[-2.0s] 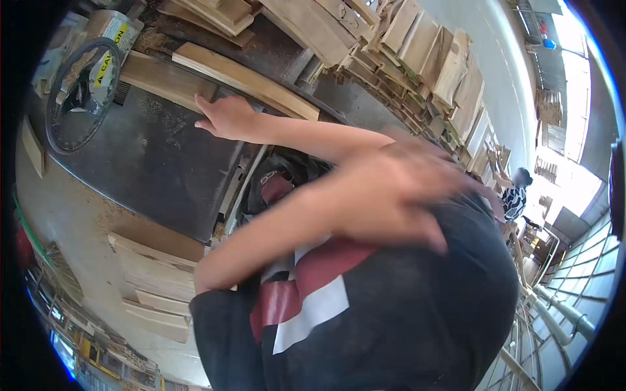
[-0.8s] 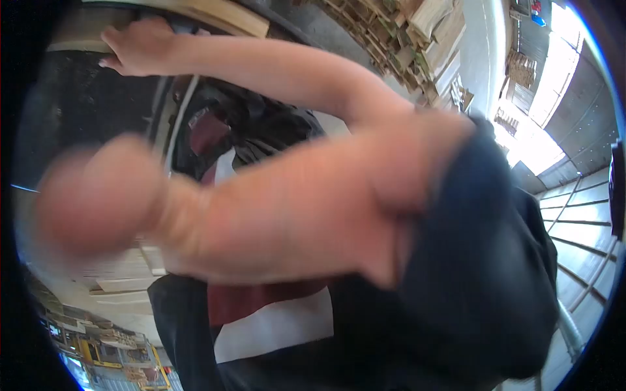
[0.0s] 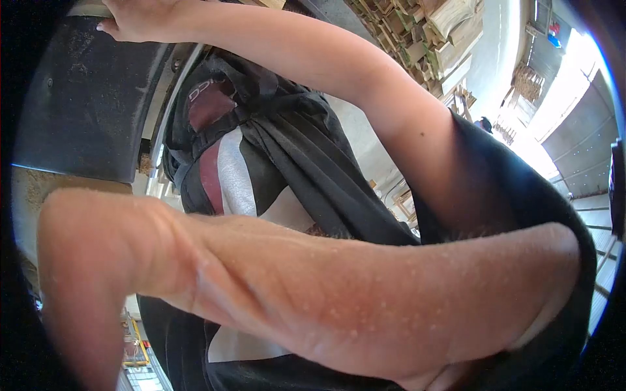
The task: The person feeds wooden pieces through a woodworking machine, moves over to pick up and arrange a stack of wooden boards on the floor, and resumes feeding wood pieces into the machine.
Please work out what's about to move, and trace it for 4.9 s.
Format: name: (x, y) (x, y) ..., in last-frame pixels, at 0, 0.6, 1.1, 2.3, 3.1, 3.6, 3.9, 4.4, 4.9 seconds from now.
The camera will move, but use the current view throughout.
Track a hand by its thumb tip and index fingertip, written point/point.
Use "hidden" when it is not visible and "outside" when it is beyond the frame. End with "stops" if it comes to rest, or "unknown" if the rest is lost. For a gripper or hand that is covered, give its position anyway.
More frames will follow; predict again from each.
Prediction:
left hand: (224, 78)/(364, 61) (112, 69)/outside (107, 191)/(350, 57) unknown
right hand: (109, 35)/(127, 10) (102, 33)/(120, 4) (100, 33)/(117, 2) unknown

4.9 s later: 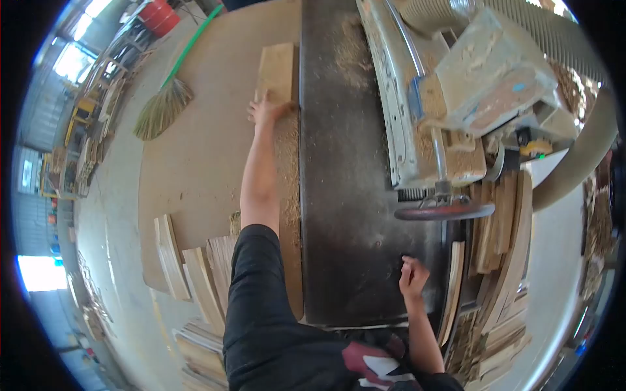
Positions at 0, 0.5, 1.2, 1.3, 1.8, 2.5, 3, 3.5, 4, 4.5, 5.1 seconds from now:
wide golden wooden board: (277, 76) (295, 195) (375, 276) (391, 280) (425, 246) (424, 221) (426, 223) (422, 205) hidden hidden hidden
wide streaked brown board: (223, 262) (223, 262) (223, 262) (223, 262) (223, 262) (223, 262) (223, 262) (223, 262) (223, 262) (251, 260) (271, 256)
left hand: (292, 103)/(267, 91) (274, 236)/(307, 210) (359, 332)/(357, 311) (369, 334)/(371, 313) (410, 299)/(407, 286) (412, 256)/(404, 255) (414, 254)/(407, 253) (412, 221)/(405, 228) (405, 246)/(394, 243) (256, 317)/(226, 305) (302, 324)/(257, 301)
right hand: (407, 262)/(405, 258) (407, 261)/(404, 261) (390, 320)/(391, 322) (400, 322)/(402, 328) (436, 288)/(420, 301) (440, 238)/(425, 251) (441, 245)/(423, 255) (441, 214)/(425, 225) (413, 275)/(405, 283) (395, 283)/(389, 291) (314, 312)/(307, 310)

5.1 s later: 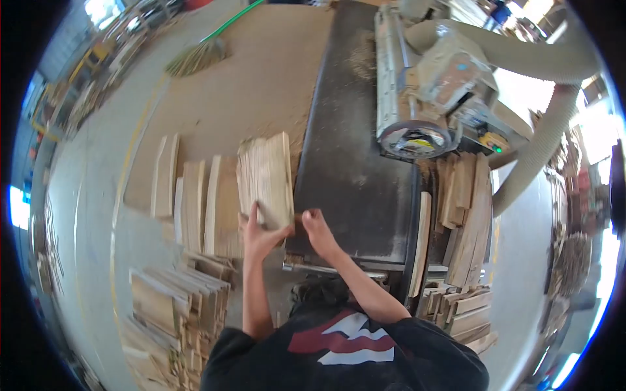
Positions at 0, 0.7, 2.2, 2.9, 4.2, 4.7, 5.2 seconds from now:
wide streaked brown board: (266, 183) (318, 210) (390, 191) stops
left hand: (289, 230)/(251, 204) (279, 245)/(314, 224) (368, 233)/(376, 214) stops
right hand: (306, 213)/(298, 215) (319, 256)/(324, 237) (405, 224)/(393, 236) stops

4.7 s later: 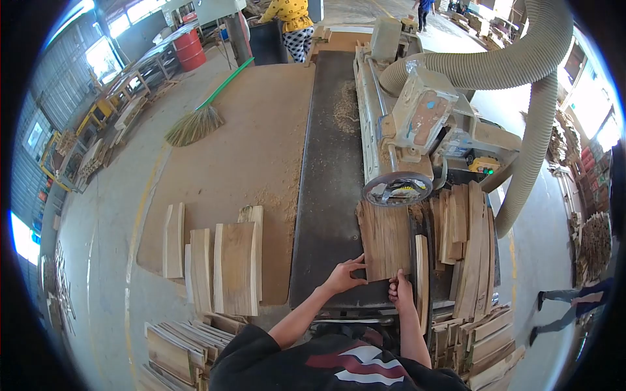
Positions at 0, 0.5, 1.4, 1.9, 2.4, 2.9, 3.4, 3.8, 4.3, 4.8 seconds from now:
wide streaked brown board: (385, 239) (385, 240) (385, 240) (383, 235) (383, 209) (383, 204) (383, 199) stops
left hand: (365, 282)/(368, 265) (366, 282)/(368, 264) (367, 284)/(369, 262) (368, 268)/(368, 243) (378, 232)/(367, 221) (376, 216)/(365, 218) (251, 275)/(233, 267) (261, 278)/(233, 268) (306, 190)/(318, 183) (334, 183)/(335, 175)

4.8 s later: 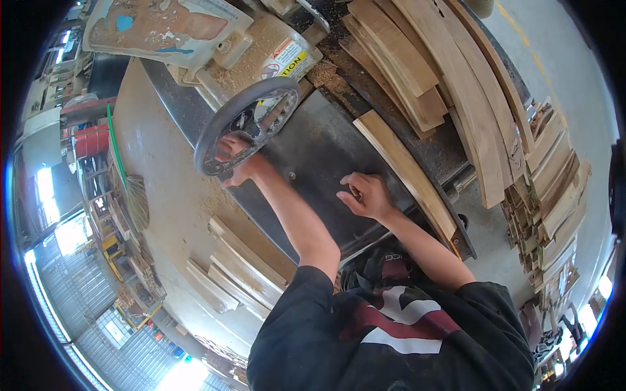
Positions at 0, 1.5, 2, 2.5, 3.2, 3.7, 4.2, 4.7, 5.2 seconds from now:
narrow golden plank with knot: hidden (144, 144) (145, 134) (232, 244) (335, 181) (313, 144) (291, 121) hidden hidden
left hand: (212, 164)/(210, 146) (192, 163)/(179, 166) (165, 143)/(166, 145) (274, 249)/(272, 228) (368, 198)/(341, 177) (335, 144)/(313, 130) (318, 169)/(306, 155) (278, 275)/(266, 273) (273, 288)/(245, 293)
right hand: (339, 196)/(346, 184) (341, 188)/(341, 184) (334, 192)/(337, 185) (320, 251)/(317, 231) (380, 211)/(386, 231) (352, 157)/(355, 180) (311, 109)/(314, 126) (301, 155)/(296, 133) (330, 215)/(328, 204)

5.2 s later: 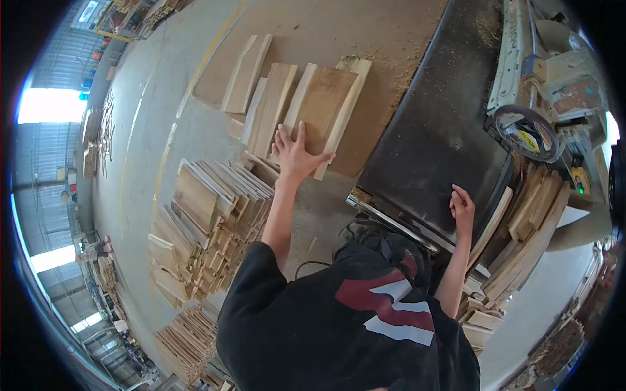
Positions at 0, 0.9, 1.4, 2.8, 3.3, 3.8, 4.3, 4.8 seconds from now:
brown board with pale edges: (318, 109) (395, 150) (442, 183) (489, 139) hidden hidden hidden hidden
pale plank with bark edge: (346, 108) (346, 108) (346, 108) (346, 108) (346, 108) (373, 118) (456, 183) (482, 190)
left hand: (329, 155)/(297, 121) (377, 216)/(380, 178) (401, 224)/(423, 205) (477, 152)/(474, 126) (374, 159)/(360, 131) (384, 148)/(370, 122) (433, 222)/(443, 193) (468, 231)/(474, 200)
right hand: (453, 192)/(452, 186) (418, 210)/(410, 220) (439, 236)/(430, 244) (506, 158)/(495, 159) (478, 164)/(482, 153) (454, 213)/(449, 209) (439, 235)/(431, 254) (461, 236)/(445, 238)

